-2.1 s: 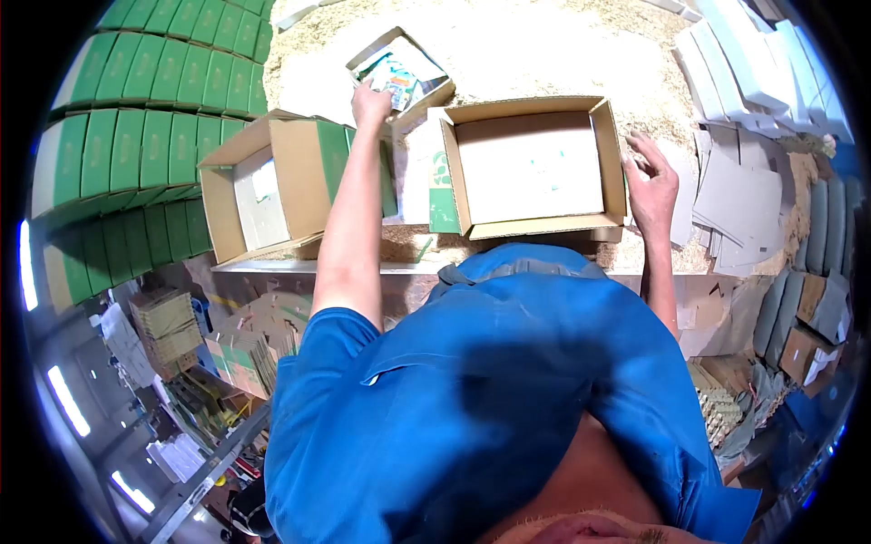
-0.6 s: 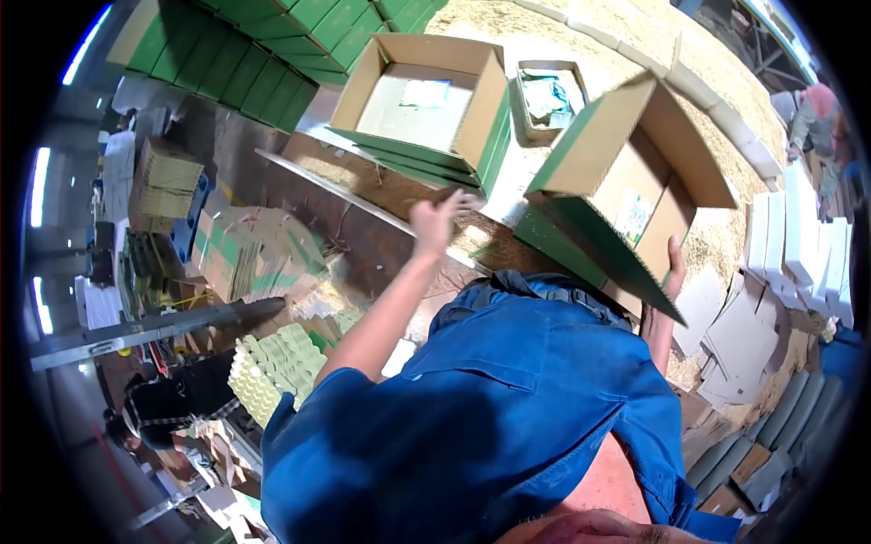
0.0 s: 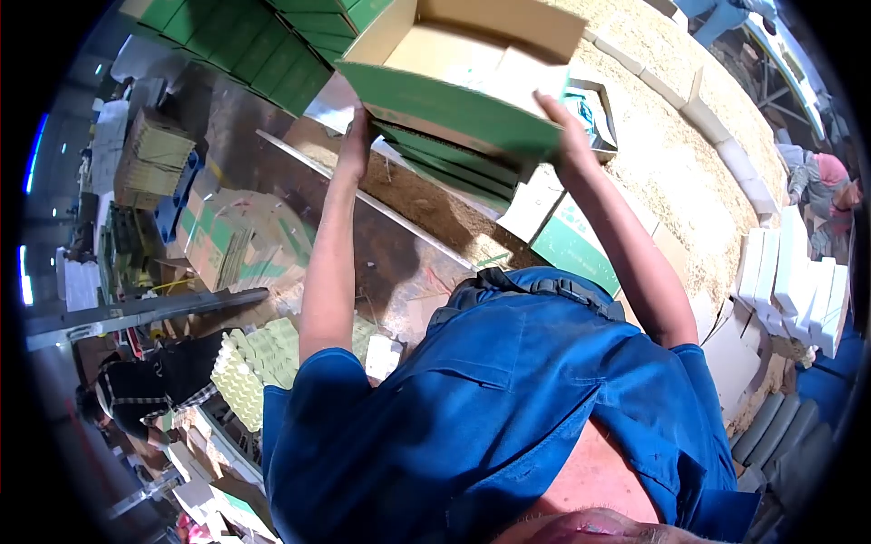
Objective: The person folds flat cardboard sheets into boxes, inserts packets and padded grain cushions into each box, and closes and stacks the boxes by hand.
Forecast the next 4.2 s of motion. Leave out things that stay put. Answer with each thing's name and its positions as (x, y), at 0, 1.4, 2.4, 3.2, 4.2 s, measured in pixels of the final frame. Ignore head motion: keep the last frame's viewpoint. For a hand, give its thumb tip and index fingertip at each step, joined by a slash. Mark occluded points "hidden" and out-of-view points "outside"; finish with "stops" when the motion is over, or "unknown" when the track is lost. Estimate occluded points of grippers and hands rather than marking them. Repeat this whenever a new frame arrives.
green and brown cardboard box: (578, 242) (645, 266) (707, 279) (729, 303) (710, 276)
left hand: (357, 103)/(380, 100) (559, 239)/(550, 227) (633, 209)/(629, 212) (662, 229)/(663, 214) (640, 276)/(655, 228)
right hand: (544, 97)/(539, 100) (655, 307)/(670, 298) (744, 284)/(752, 280) (745, 319)/(760, 288) (695, 252)/(699, 244)

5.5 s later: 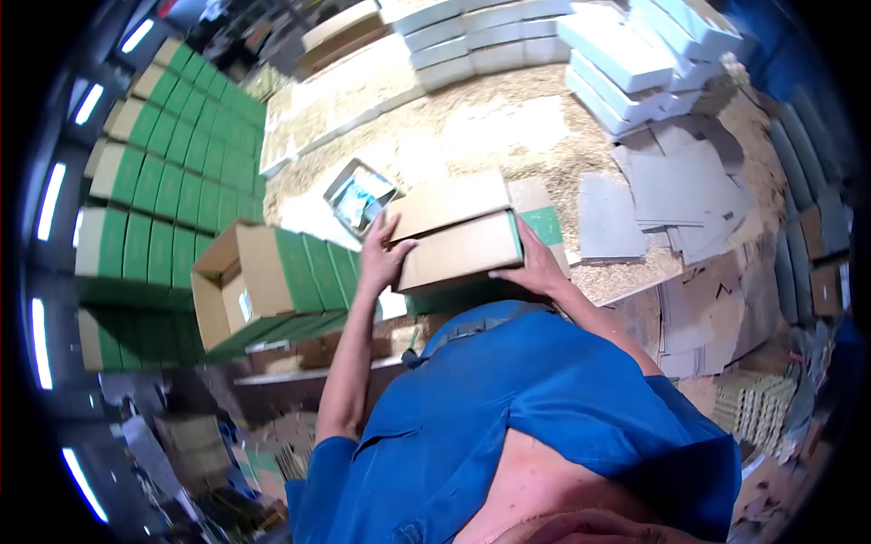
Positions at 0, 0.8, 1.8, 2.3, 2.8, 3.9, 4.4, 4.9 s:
green and brown cardboard box: (456, 238) (454, 259) (454, 260) (450, 257) hidden (464, 254) (440, 253) (479, 248)
empty white foam tray: (615, 48) (615, 48) (622, 46) (700, 13) hidden hidden hidden hidden
white foam tray filled with grain: (610, 88) (610, 88) (610, 88) (610, 88) (610, 88) (622, 106) (514, 203) (454, 229)
left hand: (412, 242)/(397, 214) (416, 245)/(421, 240) (429, 273)/(420, 264) (427, 274)/(417, 267) unknown
right hand: (493, 273)/(515, 207) (472, 202)/(499, 194) (620, 78)/(617, 58) outside/(714, 1) unknown

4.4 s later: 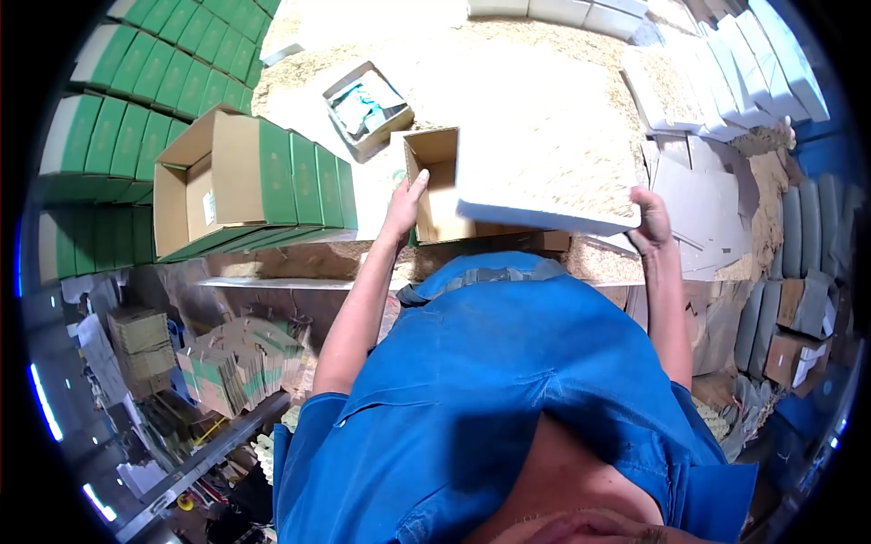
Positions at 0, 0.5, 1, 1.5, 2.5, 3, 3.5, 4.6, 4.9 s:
green and brown cardboard box: (438, 184) (481, 191) (472, 180) (473, 190) stops
white foam tray filled with grain: (547, 160) (475, 166) (476, 182) (492, 192) (480, 211) (480, 211) (480, 211) hidden hidden
plain cardboard sheet: (621, 207) (621, 207) (621, 207) (622, 206) (654, 184) (575, 129) (480, 174) (468, 191) (465, 192)
small colourful printed packet: hidden hidden hidden hidden hidden hidden hidden (373, 96) (411, 131)
left hand: (422, 174)/(428, 176) (394, 170)/(418, 172) (485, 217)/(488, 161) (499, 231)/(509, 177) (495, 227)/(508, 177) (440, 195)/(438, 166) (382, 191)/(382, 170) (370, 96)/(368, 90) (388, 129)/(384, 118)
right hand: (627, 193)/(614, 182) (543, 184)/(541, 185) (537, 191)/(532, 167) (613, 206)/(622, 186) (662, 196)/(660, 190) (668, 150)/(661, 145) (536, 169)/(542, 138) (494, 213)/(485, 179) (491, 194)/(495, 186)

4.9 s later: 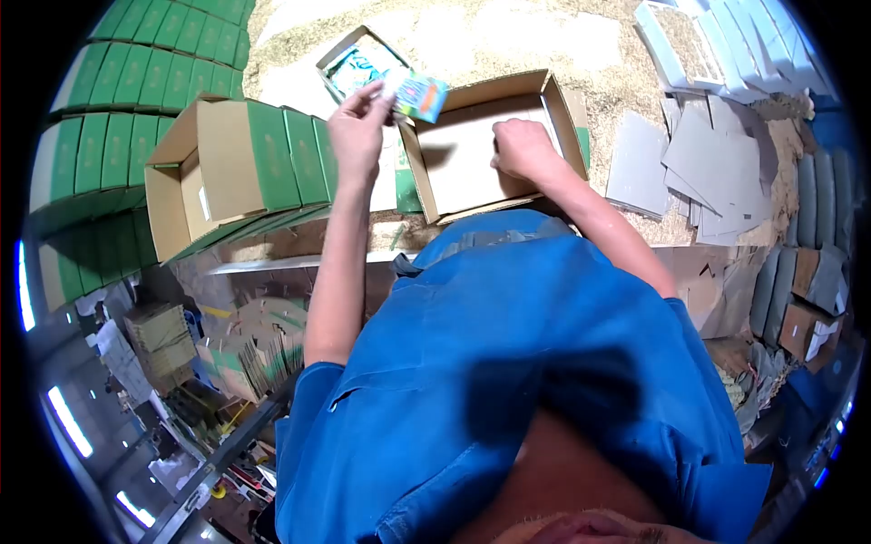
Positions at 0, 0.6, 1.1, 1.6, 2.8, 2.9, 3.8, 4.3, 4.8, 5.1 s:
green and brown cardboard box: (487, 147) (492, 150) (487, 144) (484, 145) (181, 174) (182, 176) (177, 167) stops
green and brown cardboard box: (411, 188) (411, 188) (411, 188) (411, 188) (411, 188) (411, 188) (411, 188) (491, 152) (487, 117) (476, 137)
plain cardboard sheet: (479, 156) (495, 160) (487, 153) (484, 159) (150, 209) (152, 204) (151, 197) stops
small colourful printed packet: (415, 95) (496, 190) (486, 172) (491, 172) (189, 178) (192, 180) (183, 195) hidden hidden hidden
left hand: (389, 96)/(384, 83) (428, 172)/(418, 152) (461, 182)/(449, 140) (447, 182)/(434, 148) (173, 262)/(184, 234) (178, 259)/(187, 233) (325, 242)/(324, 235) (402, 192)/(386, 183) (380, 172)/(368, 160) (357, 164)/(355, 156)
right hand: (507, 158)/(511, 149) (568, 150)/(566, 131) (531, 158)/(546, 131) (543, 157)/(553, 137) (189, 191)/(236, 164) (191, 194)/(237, 155) (575, 154)/(594, 142) (584, 153)/(590, 148) (642, 92)/(625, 82) (624, 90)/(621, 82)

